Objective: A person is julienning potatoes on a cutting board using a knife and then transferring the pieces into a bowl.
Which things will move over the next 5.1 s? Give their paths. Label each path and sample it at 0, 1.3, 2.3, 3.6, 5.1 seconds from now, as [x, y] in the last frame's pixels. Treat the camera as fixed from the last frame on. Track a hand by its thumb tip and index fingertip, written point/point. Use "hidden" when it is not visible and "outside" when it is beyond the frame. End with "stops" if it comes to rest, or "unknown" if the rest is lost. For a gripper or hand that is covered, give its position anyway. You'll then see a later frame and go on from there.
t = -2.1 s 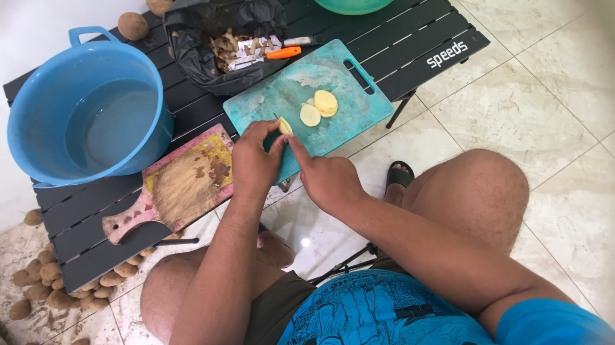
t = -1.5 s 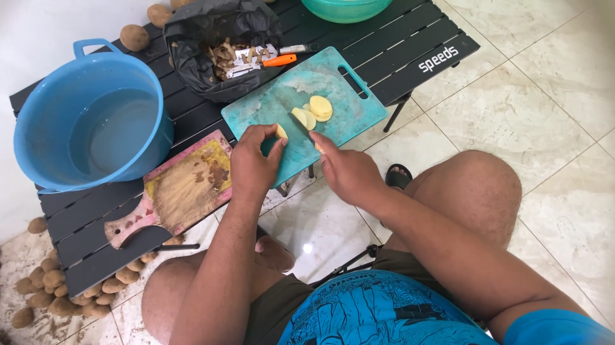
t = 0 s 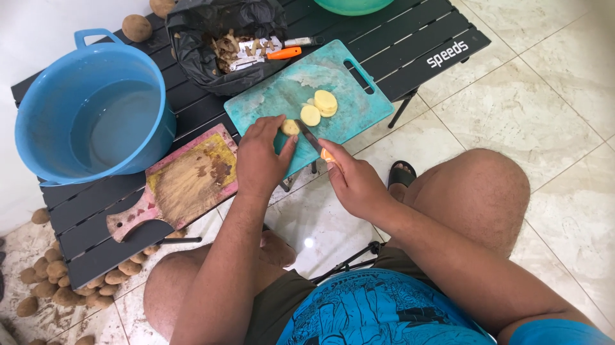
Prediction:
small knife with orange handle: [315, 143] [314, 150] [305, 158] [299, 159] [299, 156]
peeled potato chunk: [289, 127] [287, 139] [283, 141] [273, 145] [281, 140]
left hand: [293, 138]/[284, 119] [291, 152]/[285, 133] [292, 151]/[282, 131] [278, 155]/[272, 134] [287, 150]/[275, 131]
right hand: [334, 167]/[319, 142] [335, 169]/[320, 150] [330, 190]/[312, 161] [321, 188]/[307, 162] [325, 188]/[310, 161]

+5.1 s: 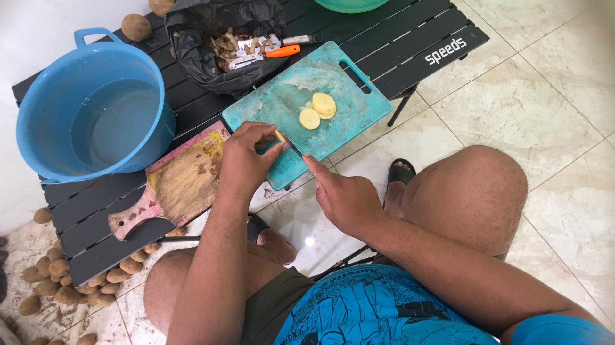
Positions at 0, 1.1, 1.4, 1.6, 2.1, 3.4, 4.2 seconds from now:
small knife with orange handle: [298, 152] [290, 146] [286, 143] [282, 139] [277, 133] [276, 133] [285, 142]
right hand: [323, 184]/[309, 158] [316, 183]/[299, 152] [312, 180]/[295, 149] [309, 176]/[292, 145] [305, 172]/[287, 142] [303, 164]/[287, 137] [305, 171]/[290, 145]

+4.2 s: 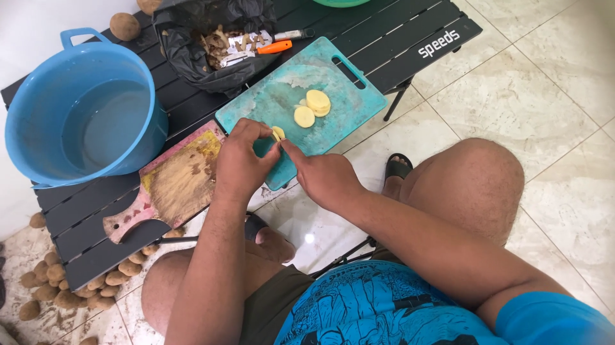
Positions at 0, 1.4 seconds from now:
small knife with orange handle: [281, 140] [300, 149]
right hand: [301, 168]/[286, 143] [321, 178]/[308, 153]

